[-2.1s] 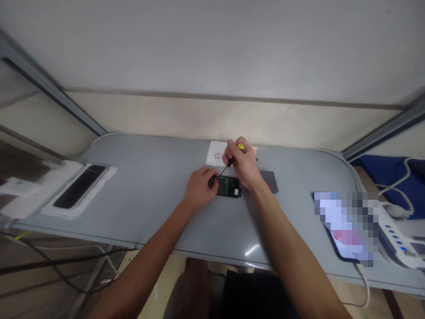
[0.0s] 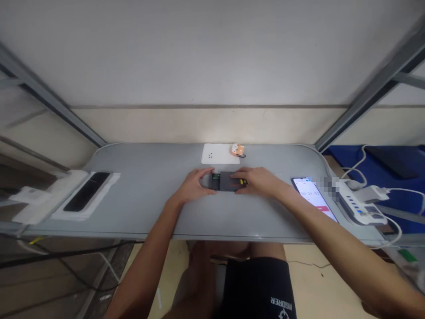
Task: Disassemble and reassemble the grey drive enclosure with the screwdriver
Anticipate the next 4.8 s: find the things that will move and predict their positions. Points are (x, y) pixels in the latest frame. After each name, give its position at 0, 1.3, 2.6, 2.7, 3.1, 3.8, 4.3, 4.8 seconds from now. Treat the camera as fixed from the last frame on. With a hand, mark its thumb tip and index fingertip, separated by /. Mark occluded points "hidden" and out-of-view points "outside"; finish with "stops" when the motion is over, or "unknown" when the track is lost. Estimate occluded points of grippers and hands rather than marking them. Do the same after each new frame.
black and yellow screwdriver: (240, 181) (229, 156) (255, 156) (255, 157) (251, 158) (238, 150) (228, 155) (239, 151)
grey drive enclosure: (230, 182) (222, 169) (225, 166) (225, 167) (225, 167) (224, 166) (222, 167) (229, 166)
left hand: (215, 193)/(214, 169) (214, 170)/(216, 175) (225, 170)/(228, 162) (226, 170)/(230, 164) (226, 171)/(230, 166) (220, 172)/(229, 167) (211, 176)/(218, 166) (218, 172)/(219, 164)
right hand: (238, 191)/(230, 178) (236, 149)/(231, 156) (267, 142)/(262, 152) (265, 142)/(261, 152) (262, 143)/(257, 154) (243, 146)/(238, 150) (230, 155)/(227, 155) (249, 145)/(244, 149)

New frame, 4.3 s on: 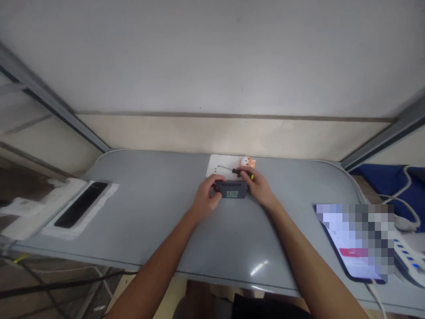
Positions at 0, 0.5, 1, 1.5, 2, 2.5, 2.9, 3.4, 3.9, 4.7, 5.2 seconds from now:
black and yellow screwdriver: (238, 171) (251, 168) (254, 179) stops
left hand: (218, 195)/(226, 184) (226, 192)/(228, 182) (221, 185)/(224, 182) (225, 186)/(225, 184) (225, 189)/(227, 186) (226, 189)/(228, 188) (226, 189)/(228, 187) (226, 186)/(227, 186) stops
right hand: (241, 172)/(237, 171) (264, 162)/(257, 166) (263, 170)/(261, 174) stops

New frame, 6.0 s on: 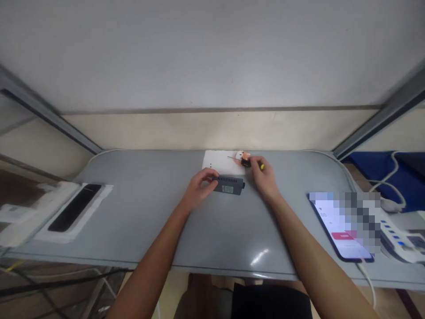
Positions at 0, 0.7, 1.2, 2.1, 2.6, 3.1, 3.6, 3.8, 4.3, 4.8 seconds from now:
black and yellow screwdriver: (246, 162) (230, 167) (244, 160) (245, 164) (239, 172) (239, 174) (239, 172) (239, 172) (234, 168) (238, 168)
grey drive enclosure: (228, 184) (227, 186) (225, 188) (227, 183) (225, 182) (225, 183) (225, 183) (225, 183) (225, 183) (211, 179)
left hand: (217, 182)/(218, 178) (219, 188)/(217, 180) (217, 179)/(217, 177) (218, 181)/(218, 186) (206, 171)/(215, 176) (208, 177)/(213, 178) (211, 177)/(213, 178) (212, 176)/(213, 177) (211, 180)/(211, 181) (195, 170)/(198, 170)
right hand: (252, 158)/(248, 162) (233, 169)/(229, 167) (251, 155)/(245, 158) (255, 158)/(251, 161) (249, 166)/(246, 170) (248, 166)/(245, 170) (249, 165)/(245, 170) (249, 165)/(246, 170) (237, 164)/(234, 168) (243, 162)/(238, 166)

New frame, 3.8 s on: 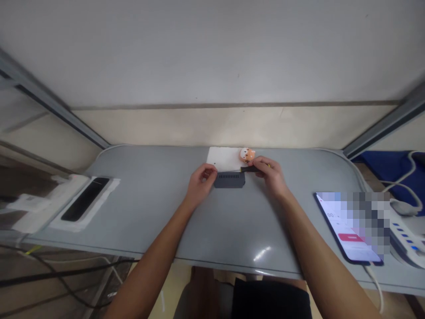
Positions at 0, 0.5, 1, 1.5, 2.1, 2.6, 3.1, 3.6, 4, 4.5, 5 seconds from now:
black and yellow screwdriver: (243, 169) (238, 165) (242, 165) (241, 163) (253, 165) (253, 165) (252, 166) (256, 161) (258, 159) (269, 168) (261, 186)
grey drive enclosure: (228, 180) (229, 180) (215, 175) (217, 175) (217, 176) (217, 176) (217, 176) (221, 177) (231, 181) stops
left hand: (216, 172)/(216, 173) (215, 176)/(214, 177) (199, 166)/(201, 166) (211, 176)/(216, 171) (220, 177)/(221, 163) (221, 177)/(225, 168) (221, 177)/(226, 168) (225, 179)/(231, 173) (227, 184)/(231, 174) (221, 176)/(221, 171) (223, 177)/(223, 174)
right hand: (254, 162)/(250, 167) (241, 161)/(238, 165) (248, 158)/(242, 163) (247, 158)/(242, 163) (261, 159)/(258, 162) (261, 159)/(258, 162) (260, 159)/(258, 162) (266, 155)/(262, 159) (268, 154)/(263, 156) (286, 147)/(276, 164) (261, 168)/(271, 188)

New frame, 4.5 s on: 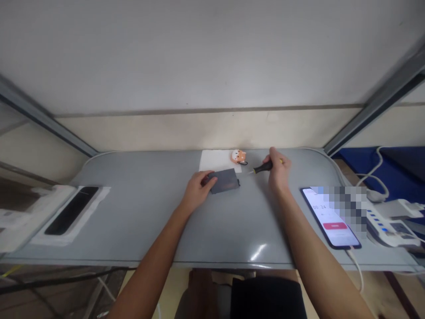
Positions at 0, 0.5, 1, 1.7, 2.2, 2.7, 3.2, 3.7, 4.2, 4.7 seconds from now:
black and yellow screwdriver: (259, 168) (252, 185) (252, 186) (230, 195) stops
right hand: (272, 148)/(266, 164) (251, 168)/(261, 186) (252, 169)/(263, 188) (231, 181)/(239, 198) (235, 177)/(239, 194) (231, 179)/(238, 195) (231, 178)/(237, 194) stops

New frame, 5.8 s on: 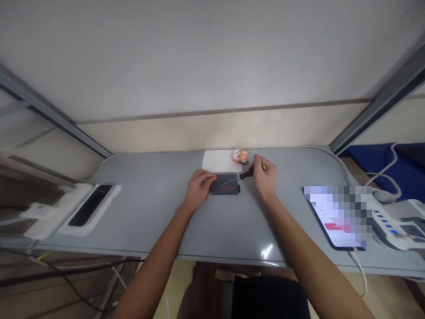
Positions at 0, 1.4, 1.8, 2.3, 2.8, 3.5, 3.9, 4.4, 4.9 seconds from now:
black and yellow screwdriver: (246, 174) (247, 172) (252, 170) (254, 167) (253, 165) (248, 170) (251, 168) (240, 172) (243, 170)
grey drive enclosure: (224, 183) (224, 185) (224, 185) (225, 185) (210, 190) (210, 190) (217, 201) stops
left hand: (216, 177)/(217, 179) (211, 169)/(213, 170) (211, 164)/(211, 164) (223, 187)/(221, 173) (206, 178)/(215, 175) (208, 180)/(215, 178) (213, 183)/(214, 181) (215, 183)/(217, 182) (210, 166)/(210, 167)
right hand: (256, 155)/(250, 170) (261, 154)/(253, 168) (264, 156)/(256, 167) (270, 153)/(262, 162) (261, 151)/(262, 163) (254, 159)/(257, 168) (259, 158)/(260, 167) (246, 160)/(248, 170) (250, 159)/(251, 168)

